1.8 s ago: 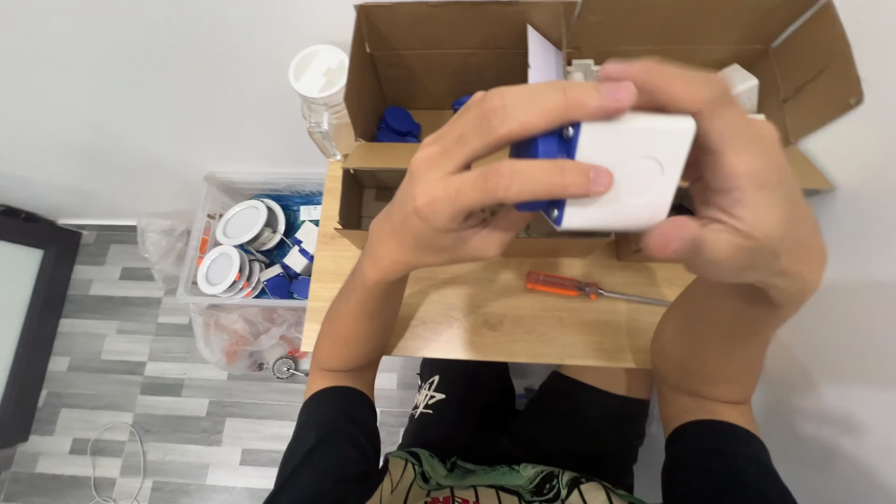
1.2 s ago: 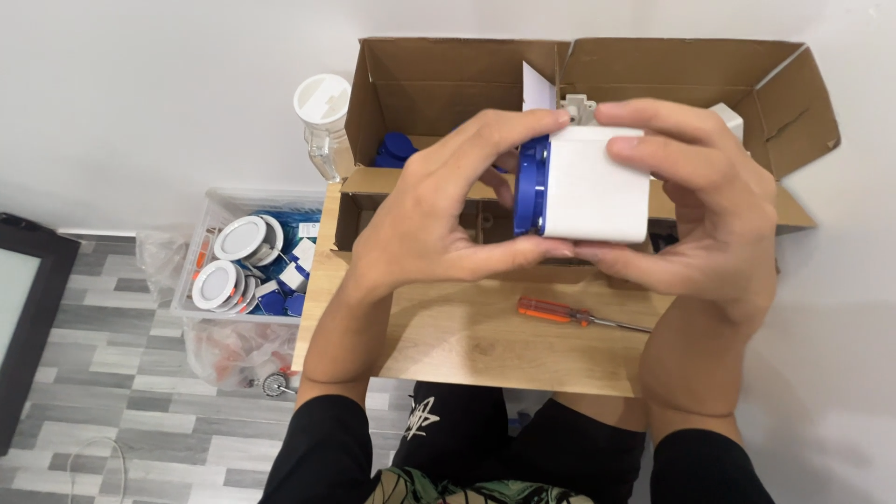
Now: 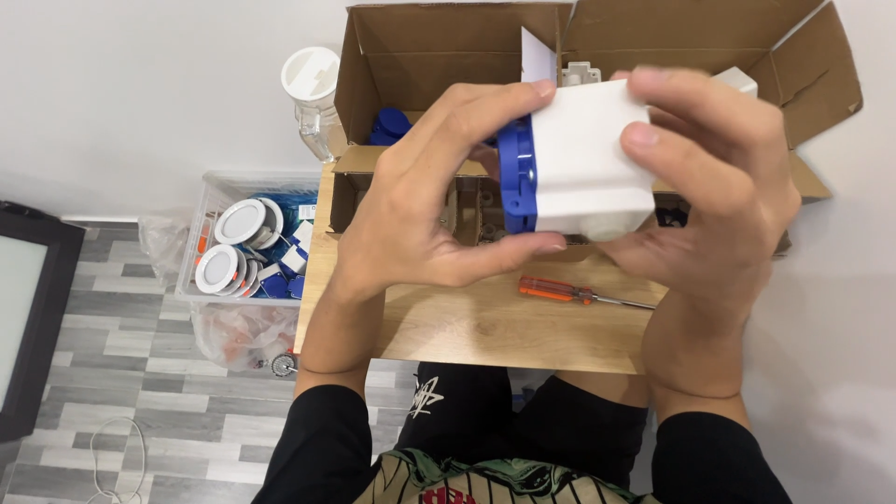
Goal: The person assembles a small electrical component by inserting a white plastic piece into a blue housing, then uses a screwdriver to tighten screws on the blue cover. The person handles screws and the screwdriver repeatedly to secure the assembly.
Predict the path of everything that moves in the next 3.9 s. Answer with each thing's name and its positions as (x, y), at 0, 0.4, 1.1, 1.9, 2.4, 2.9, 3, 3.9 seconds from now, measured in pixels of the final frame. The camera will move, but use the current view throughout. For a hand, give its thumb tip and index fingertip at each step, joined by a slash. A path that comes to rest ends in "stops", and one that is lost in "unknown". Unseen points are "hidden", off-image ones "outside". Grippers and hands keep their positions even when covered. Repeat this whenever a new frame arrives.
assembled white socket box with blue lid: (577, 160) (602, 176) (580, 170) (593, 176) (587, 195) (585, 198) (587, 197) (572, 169)
left hand: (565, 238)/(539, 96) (537, 192)/(554, 138) (557, 244)/(549, 152) (537, 200)/(541, 178) (576, 293)/(551, 134) (570, 227)/(548, 139) (569, 234)/(549, 127) (562, 262)/(538, 110)
right hand: (570, 203)/(639, 134) (577, 257)/(658, 110) (557, 266)/(672, 107) (553, 195)/(646, 105) (577, 205)/(630, 168) (557, 268)/(639, 128) (558, 263)/(641, 132) (550, 234)/(639, 140)

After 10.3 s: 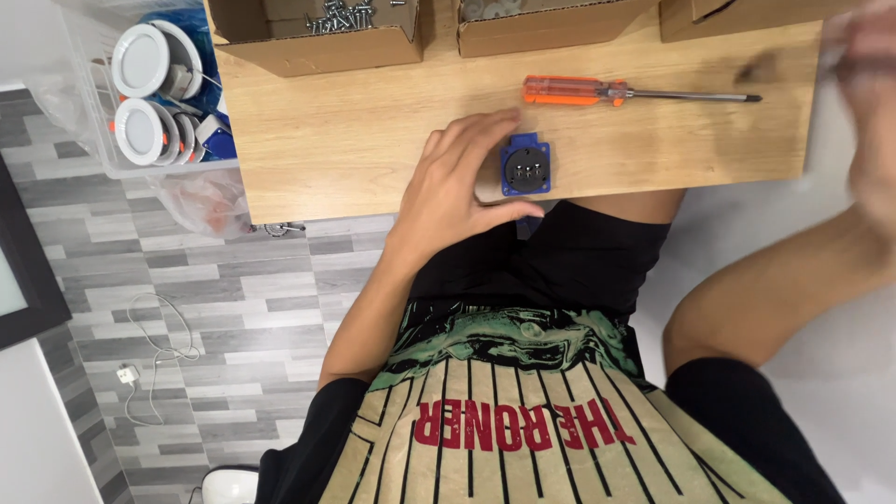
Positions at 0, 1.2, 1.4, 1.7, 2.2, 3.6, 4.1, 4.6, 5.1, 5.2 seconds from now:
black square gasket: (861, 66) (519, 179) (516, 164) (511, 158) (511, 153) (515, 159) (519, 157) (517, 159) (521, 166) (520, 170)
left hand: (543, 222)/(518, 124) (499, 185)/(507, 177) (495, 171)/(506, 168) (490, 167)/(503, 162) (493, 164)/(502, 160) (498, 172)/(506, 171) (501, 177)/(506, 182) (501, 184)/(502, 188) (516, 191)/(502, 170) (514, 194)/(503, 168)
right hand: (869, 59)/(855, 49) (541, 192)/(540, 186) (537, 173)/(533, 168) (534, 163)/(527, 159) (531, 160)/(523, 157) (531, 169)/(526, 172) (541, 168)/(534, 177) (546, 169)/(535, 174) (552, 156)/(545, 143) (549, 157)/(544, 147)

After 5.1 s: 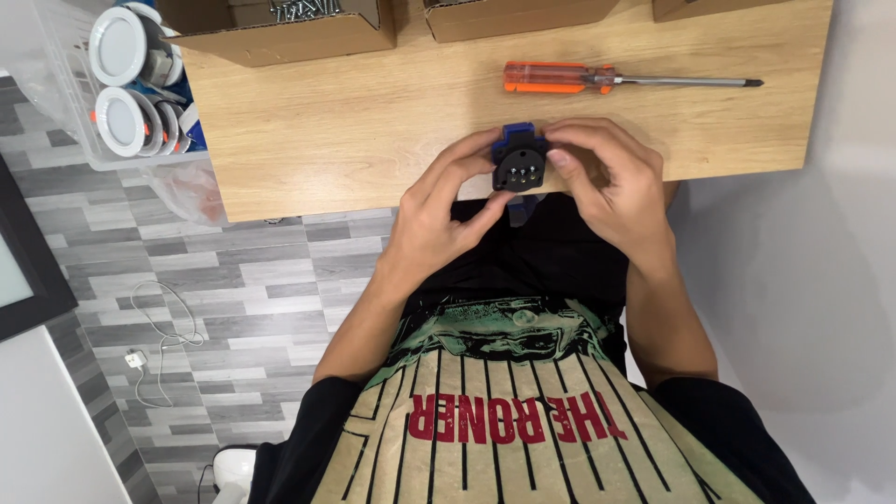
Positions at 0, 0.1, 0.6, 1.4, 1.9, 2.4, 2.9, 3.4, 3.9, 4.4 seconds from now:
blue socket cover with black core: (519, 160) (519, 164) (519, 174) (468, 146) (462, 144) (450, 165) (425, 202) (492, 203) (498, 193) (495, 190)
black square gasket: (519, 161) (519, 166) (518, 174) (470, 148) (465, 146) (456, 166) (432, 202) hidden hidden hidden
left hand: (514, 188)/(499, 166) (513, 191)/(500, 164) (500, 176)/(505, 165) (480, 178)/(459, 102) (482, 177)/(450, 98) (474, 193)/(432, 119) (455, 240)/(416, 155) (516, 236)/(490, 170) (516, 221)/(498, 159) (512, 222)/(498, 158)
right hand: (553, 149)/(545, 135) (550, 150)/(544, 140) (542, 156)/(547, 150) outside unknown

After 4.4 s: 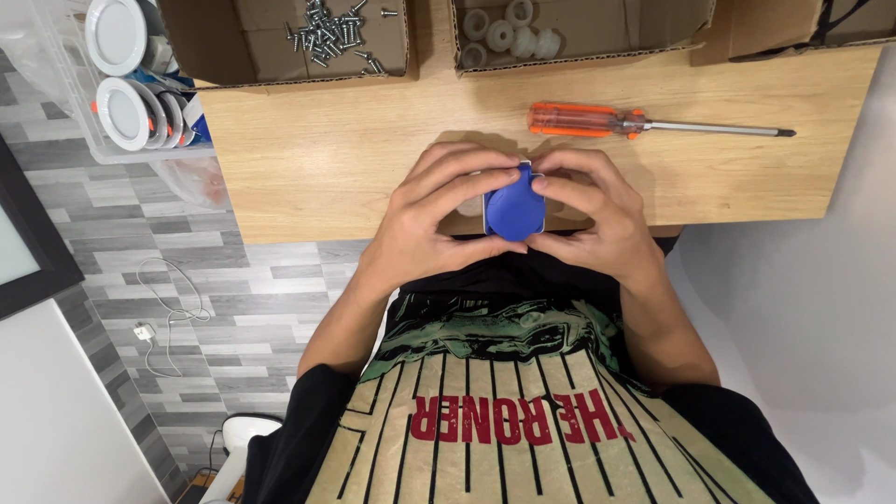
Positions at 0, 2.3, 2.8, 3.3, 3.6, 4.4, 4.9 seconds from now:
blue socket cover with black core: (515, 207) (481, 192) (468, 197) (486, 209) (492, 216) (513, 247) (532, 262)
white plastic housing: (514, 202) (482, 197) (469, 201) (490, 207) (496, 210) (525, 207) (530, 213)
small white rubber grommet: hidden hidden (574, 154) (548, 189) (541, 200) (557, 195) (548, 197)
left hand: (531, 243)/(521, 173) (505, 206)/(483, 148) (493, 220)/(457, 150) (504, 229)/(478, 164) (514, 234)/(489, 168) (520, 243)/(500, 207) (518, 245)/(523, 238)

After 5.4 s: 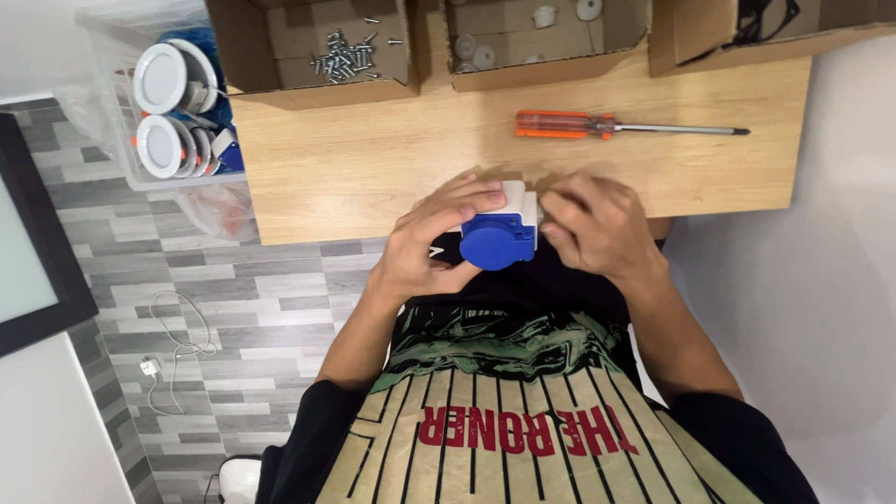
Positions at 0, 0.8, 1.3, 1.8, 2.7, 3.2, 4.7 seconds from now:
blue socket cover with black core: (497, 241) (487, 222) (486, 206) (497, 196) (484, 205) stops
white plastic housing: (507, 203) (487, 219) (486, 206) (496, 198) (482, 206) stops
orange-handled screwdriver: (610, 126) (607, 141) (704, 116) (495, 16) (542, 14) (739, 105) (718, 131)
small silver screw: hidden hidden hidden hidden (353, 29) (452, 117) (472, 147)
left hand: (506, 246)/(483, 211) (509, 227)/(482, 189) (512, 228)/(485, 163) (524, 217)/(504, 159) (521, 232)/(491, 154) (450, 154)/(424, 116) (474, 153)/(471, 142)
right hand: (546, 221)/(543, 194) (555, 158)/(556, 124) (655, 151)/(668, 118) (514, 51)/outside (580, 14)/outside (850, 125)/(810, 98) (814, 142)/(795, 114)

